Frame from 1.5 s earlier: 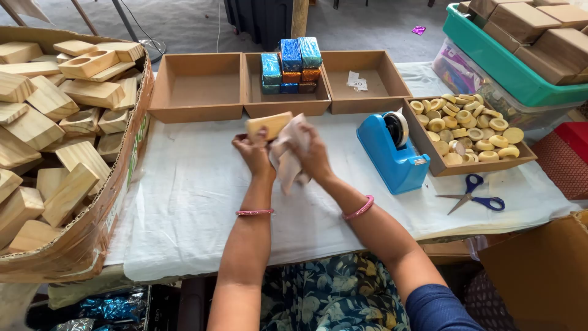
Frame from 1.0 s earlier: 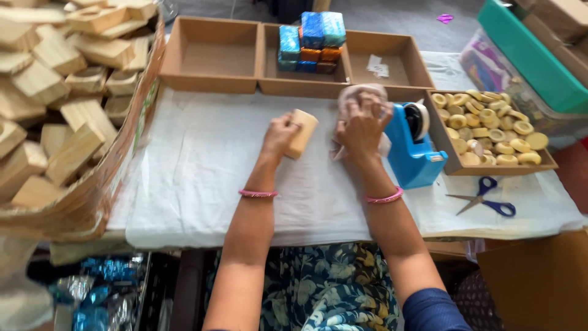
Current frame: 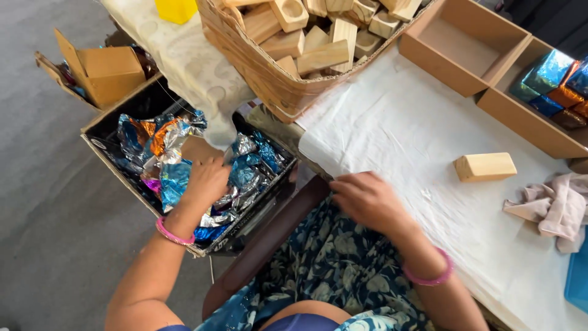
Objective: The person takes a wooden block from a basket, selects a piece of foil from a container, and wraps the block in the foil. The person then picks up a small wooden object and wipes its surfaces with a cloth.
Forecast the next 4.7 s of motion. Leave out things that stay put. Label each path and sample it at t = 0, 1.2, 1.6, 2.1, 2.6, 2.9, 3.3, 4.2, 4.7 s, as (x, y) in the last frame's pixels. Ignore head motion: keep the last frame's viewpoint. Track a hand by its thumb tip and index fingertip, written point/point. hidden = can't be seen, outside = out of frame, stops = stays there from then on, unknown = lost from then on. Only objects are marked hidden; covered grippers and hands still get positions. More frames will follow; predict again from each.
blue and silver foil sheet: (176, 182) (278, 165) (312, 161) (473, 120) (545, 132) (545, 147) outside (549, 159) (540, 150)
left hand: (224, 182)/(226, 174) (250, 179)/(242, 170) (230, 179)/(227, 167) (242, 194)/(241, 182) (272, 163)/(267, 156) (466, 168)/(482, 133) (501, 129)/(502, 114) (468, 127)/(484, 120) (460, 123)/(477, 109)
right hand: (336, 197)/(332, 184) (328, 171)/(321, 156) (344, 157)/(346, 154) (500, 140)/(505, 140) (558, 156)/(548, 166) (558, 168)/(552, 173) (497, 167)/(548, 153) (487, 177)/(491, 169) (492, 178)/(490, 175)

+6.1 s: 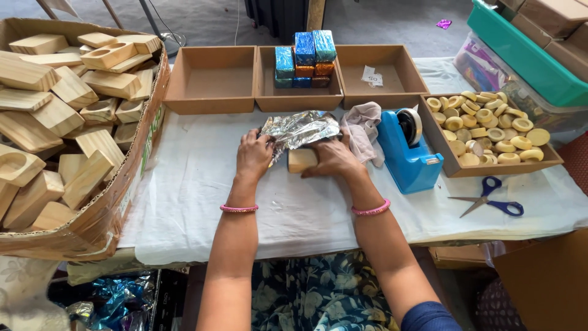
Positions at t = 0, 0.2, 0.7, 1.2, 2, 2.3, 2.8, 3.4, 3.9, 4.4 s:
wooden block: (305, 160) (327, 147) (292, 127) (267, 159) (304, 148) (294, 158) (280, 160) stops
blue and silver foil sheet: (299, 130) (304, 133) (271, 129) (288, 130) (307, 149) (302, 158) (289, 159) (292, 158) (288, 160) (291, 153)
left hand: (273, 144)/(270, 136) (293, 157)/(281, 135) (307, 165)/(296, 155) (303, 160)/(300, 141) (280, 154)/(275, 123) (270, 155)/(264, 130) (265, 149)/(259, 150) (262, 142)/(257, 148) (256, 150)/(252, 141) (257, 152)/(254, 142)
right hand: (304, 177)/(303, 145) (322, 160)/(342, 142) (288, 140)/(304, 106) (275, 171)/(274, 140) (313, 162)/(312, 137) (300, 172)/(300, 144) (273, 207)/(276, 179) (265, 200)/(272, 192) (310, 135)/(314, 127) (272, 190)/(272, 183)

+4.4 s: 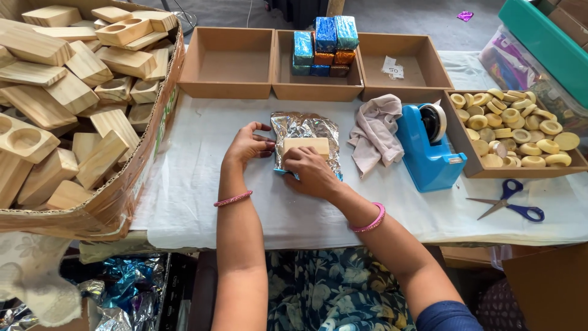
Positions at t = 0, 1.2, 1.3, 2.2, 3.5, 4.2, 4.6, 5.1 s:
wooden block: (306, 147) (306, 147) (306, 147) (306, 147) (306, 147) (306, 147) (322, 145) (324, 147)
left hand: (271, 140)/(269, 129) (267, 140)/(266, 133) (271, 147)/(271, 132) (264, 144)/(271, 130) (277, 149)/(275, 129) (262, 134)/(266, 122) (320, 160)/(312, 125) (310, 164)/(309, 141)
right hand: (286, 179)/(287, 171) (291, 188)/(293, 180) (291, 187)/(293, 179) (281, 181)/(288, 172) (286, 145)/(285, 144) (283, 178)/(281, 171) (329, 147)/(340, 144) (318, 189)/(319, 181)

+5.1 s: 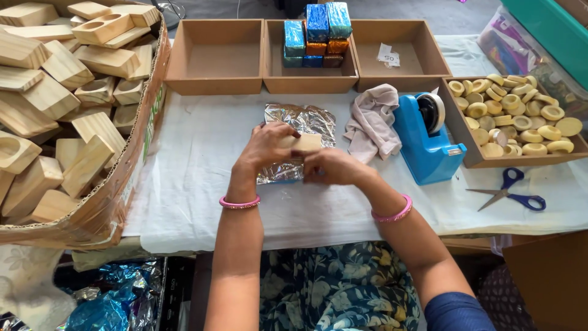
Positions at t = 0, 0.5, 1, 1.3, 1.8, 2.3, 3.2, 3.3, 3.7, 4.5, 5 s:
blue and silver foil sheet: (297, 143) (297, 134) (301, 135) (300, 136) (299, 138) (298, 136) (305, 139) (307, 136) (303, 138) (298, 147) (297, 139)
left hand: (300, 158)/(297, 135) (298, 143)/(285, 139) (295, 138)/(282, 134) (296, 140)/(282, 135) (268, 168)/(268, 146) (271, 129)/(261, 112) (300, 139)/(295, 141) (300, 139)/(294, 138) (299, 140)/(266, 107) (293, 141)/(289, 137) (281, 132)/(281, 127)
right hand: (308, 184)/(308, 176) (314, 144)/(317, 131) (331, 123)/(336, 110) (308, 145)/(304, 133) (301, 153)/(300, 135) (301, 153)/(303, 132) (312, 126)/(331, 101) (314, 125)/(320, 111) (308, 135)/(307, 121) (306, 150)/(299, 127) (306, 145)/(299, 124)

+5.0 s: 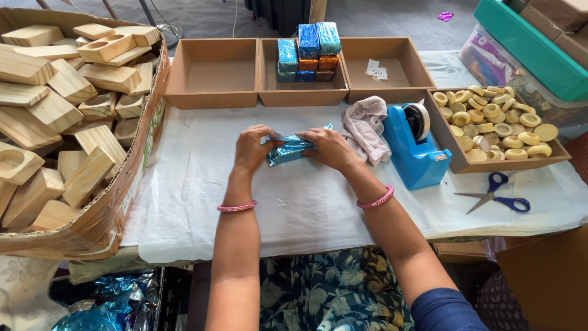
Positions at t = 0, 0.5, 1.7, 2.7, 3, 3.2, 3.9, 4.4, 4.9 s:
blue and silver foil sheet: (294, 148) (296, 144) (303, 134) (302, 136) (302, 134) (303, 134) (304, 136) (305, 131) (291, 129)
left hand: (278, 142)/(279, 137) (295, 159)/(294, 139) (297, 144)/(294, 140) (294, 148)/(295, 141) (294, 146)/(295, 142) (293, 145)/(295, 140) (301, 147)/(294, 139) (300, 149)/(293, 118) (305, 142)/(277, 114)
right hand: (303, 153)/(296, 133) (302, 151)/(296, 143) (439, 142)/(435, 146) (307, 141)/(310, 117) (306, 140)/(318, 117) (306, 146)/(319, 121) (311, 148)/(328, 129) (325, 111)/(351, 91) (302, 132)/(317, 105)

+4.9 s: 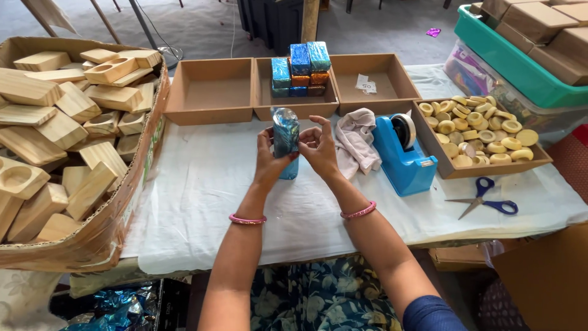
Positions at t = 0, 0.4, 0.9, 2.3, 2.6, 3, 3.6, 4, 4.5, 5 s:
blue and silver foil sheet: (286, 141) (286, 148) (292, 154) (288, 144) (286, 144) (290, 147) (291, 152) stops
left hand: (300, 153)/(272, 127) (291, 152)/(279, 134) (308, 163)/(285, 129) (296, 156)/(284, 139) (297, 151)/(266, 135) (300, 152)/(274, 139) (298, 150)/(281, 138) (296, 148)/(288, 140) (288, 144)/(281, 135) (288, 144)/(286, 138)
right hand: (296, 143)/(310, 117) (287, 160)/(295, 138) (301, 144)/(303, 126) (305, 147)/(304, 142) (295, 143)/(308, 127) (308, 135)/(318, 125) (296, 145)/(302, 136) (297, 142)/(297, 140) (293, 147)/(296, 136) (294, 146)/(296, 138)

